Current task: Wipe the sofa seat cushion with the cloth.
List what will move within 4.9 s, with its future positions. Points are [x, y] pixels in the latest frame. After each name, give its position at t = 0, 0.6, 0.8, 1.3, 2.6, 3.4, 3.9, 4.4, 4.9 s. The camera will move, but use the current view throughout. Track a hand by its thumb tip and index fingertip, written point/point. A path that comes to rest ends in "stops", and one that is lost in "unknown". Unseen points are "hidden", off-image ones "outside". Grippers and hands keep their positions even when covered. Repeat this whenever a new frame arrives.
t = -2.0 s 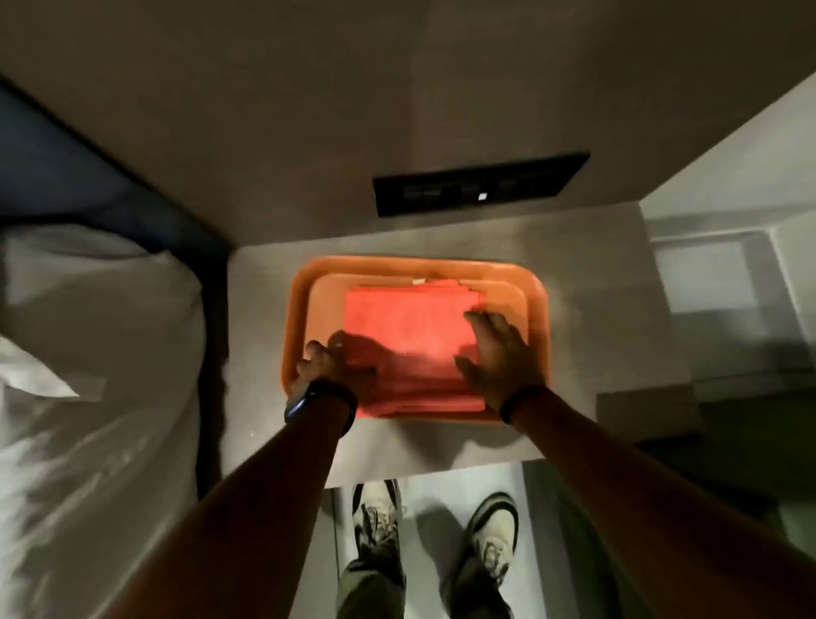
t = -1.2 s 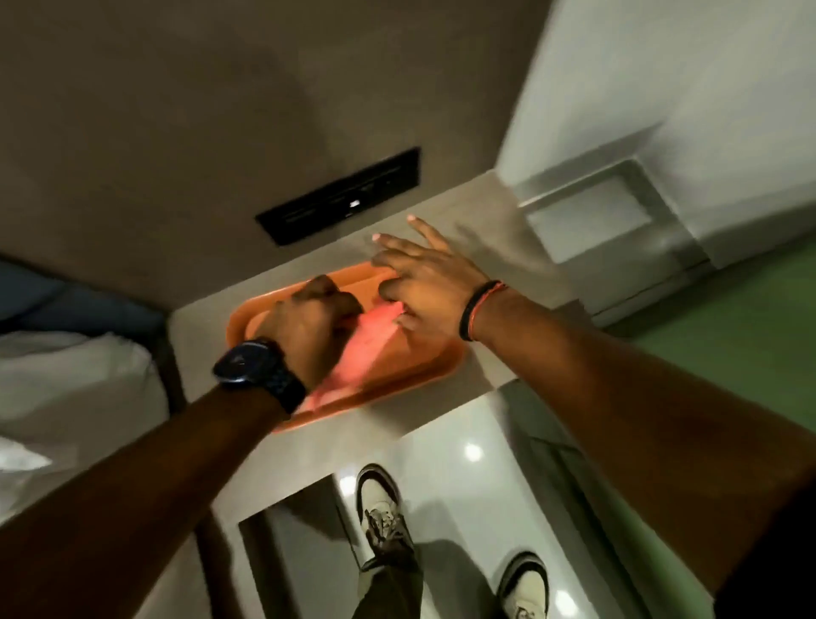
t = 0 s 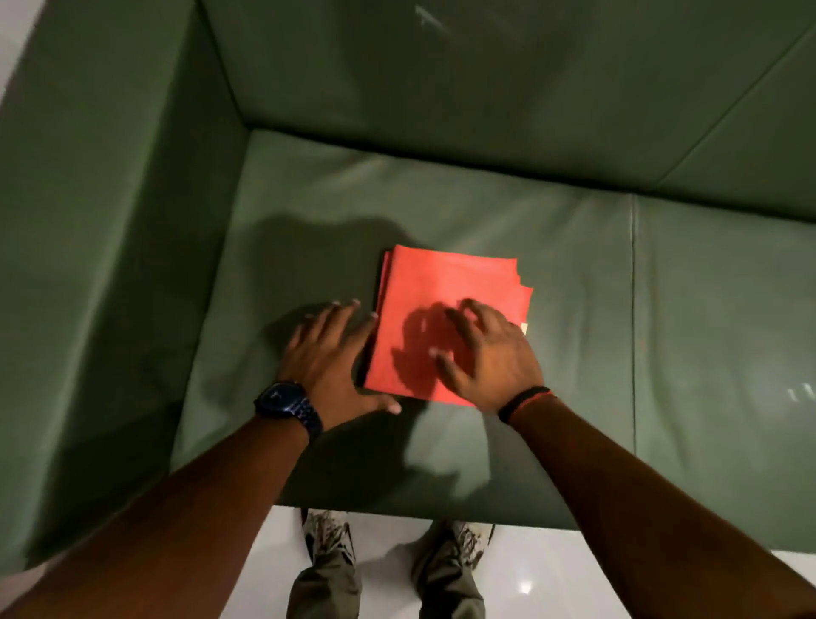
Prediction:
red-orange folded cloth: [446, 327] [440, 363] [466, 351] [437, 356] outside outside outside outside outside
left hand: [395, 402]/[369, 325] [358, 341]/[328, 300] [362, 341]/[330, 301] [361, 353]/[334, 302] [410, 71]/outside [365, 5]/outside [358, 76]/outside [360, 78]/outside [406, 48]/outside
right hand: [435, 349]/[449, 312] [392, 381]/[407, 325] [417, 359]/[443, 307] [388, 382]/[403, 321] outside [369, 16]/outside outside outside outside

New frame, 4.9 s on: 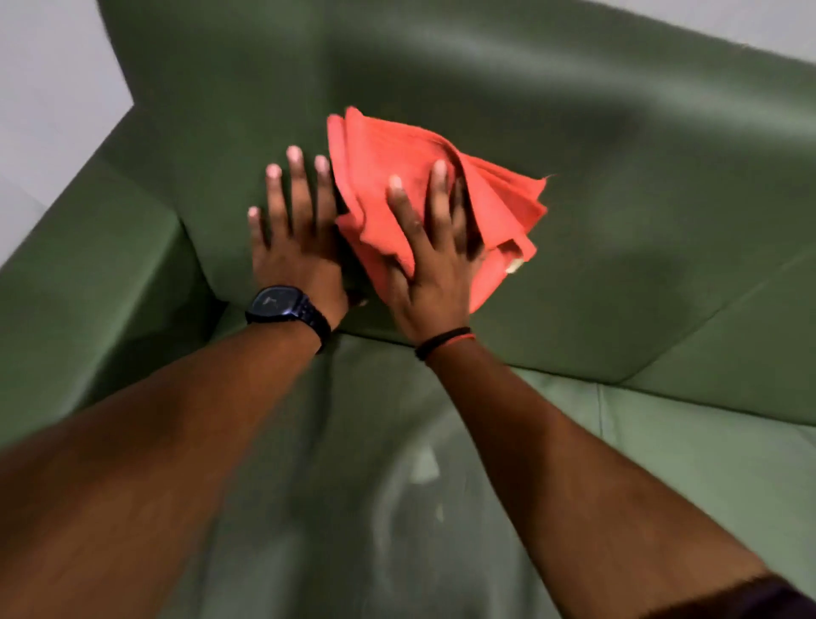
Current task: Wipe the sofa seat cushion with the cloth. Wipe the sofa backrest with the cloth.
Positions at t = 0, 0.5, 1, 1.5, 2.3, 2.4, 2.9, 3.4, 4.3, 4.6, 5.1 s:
red-orange folded cloth: [431, 204] outside outside outside outside outside outside outside outside outside outside
left hand: [368, 281]/[320, 162] [798, 582]/[754, 435] outside/[729, 569] outside/[723, 557] outside/[726, 560] outside/[725, 559] outside/[724, 557] outside outside outside outside
right hand: [374, 233]/[398, 177] outside outside/[767, 602] outside/[807, 591] outside/[804, 583] outside/[786, 587] outside/[796, 600] outside outside outside outside

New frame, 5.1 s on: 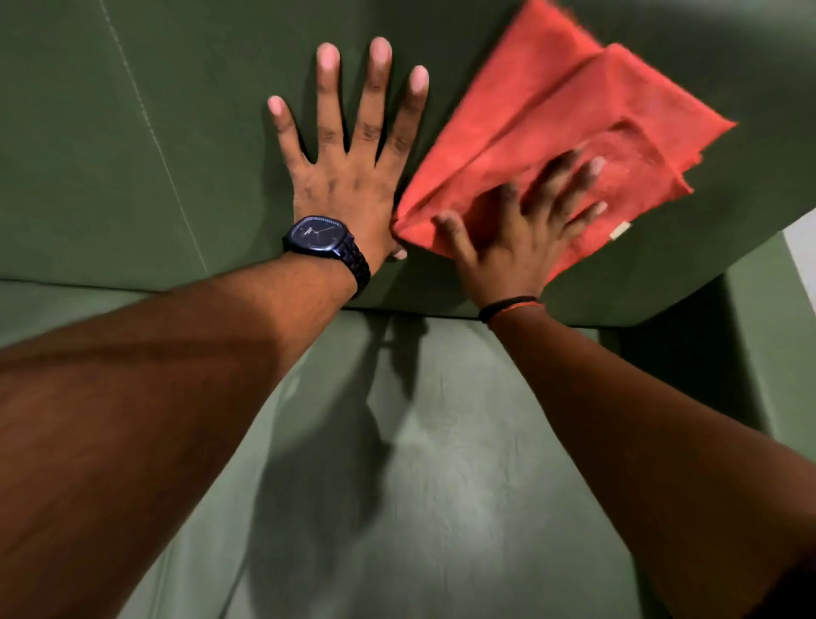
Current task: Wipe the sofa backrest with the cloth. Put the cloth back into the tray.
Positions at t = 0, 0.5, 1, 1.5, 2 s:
red-orange folded cloth: [567, 147] [553, 141] [367, 232] hidden hidden
left hand: [420, 224]/[401, 69] [425, 270]/[404, 160] [290, 211]/[292, 203] unknown
right hand: [443, 202]/[509, 159] [432, 206]/[497, 176] [327, 156]/[313, 75] unknown

